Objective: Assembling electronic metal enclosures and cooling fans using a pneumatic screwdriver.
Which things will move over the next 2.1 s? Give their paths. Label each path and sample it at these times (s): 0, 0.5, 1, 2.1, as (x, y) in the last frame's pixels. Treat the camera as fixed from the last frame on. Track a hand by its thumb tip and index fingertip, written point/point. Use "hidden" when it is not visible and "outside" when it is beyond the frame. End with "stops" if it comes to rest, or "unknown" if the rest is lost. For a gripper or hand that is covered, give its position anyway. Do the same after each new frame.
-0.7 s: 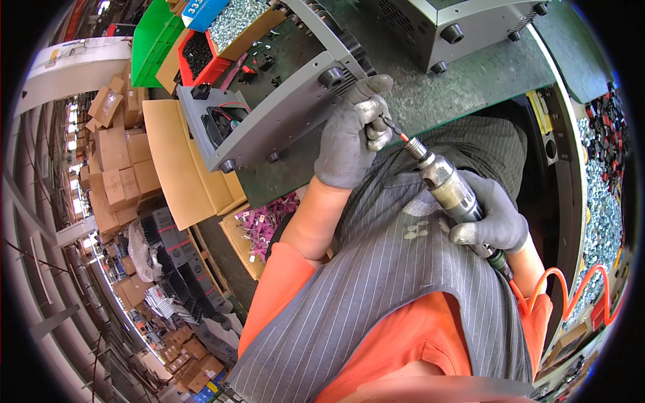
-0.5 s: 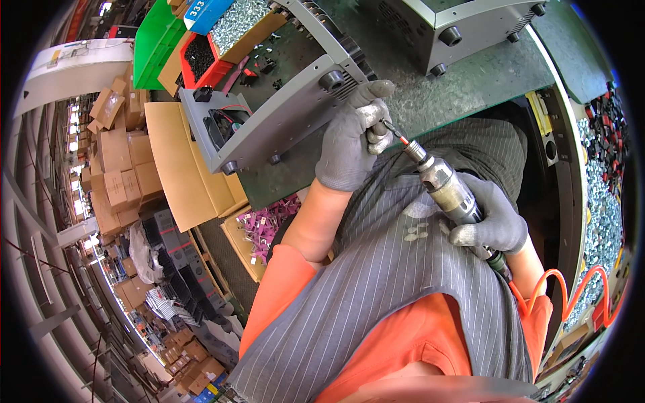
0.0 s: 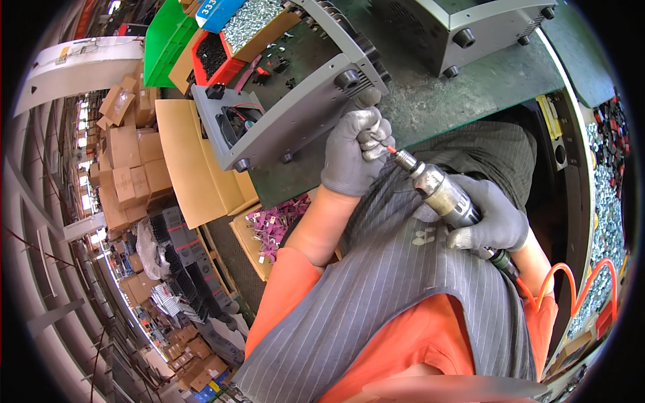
pneumatic screwdriver: (446, 197) (452, 192) (452, 190) (460, 155)
gray metal enclosure with cooling fan: (294, 107) (294, 107) (294, 107) (325, 87)
small black screw: (393, 125) (388, 126) (389, 129) (405, 78)
left hand: (368, 118)/(377, 102) (370, 108)/(374, 92) (376, 113)/(392, 103) (344, 108)/(346, 79)
right hand: (450, 251)/(434, 196) (452, 241)/(439, 185) (453, 236)/(440, 184) (453, 181)/(444, 149)

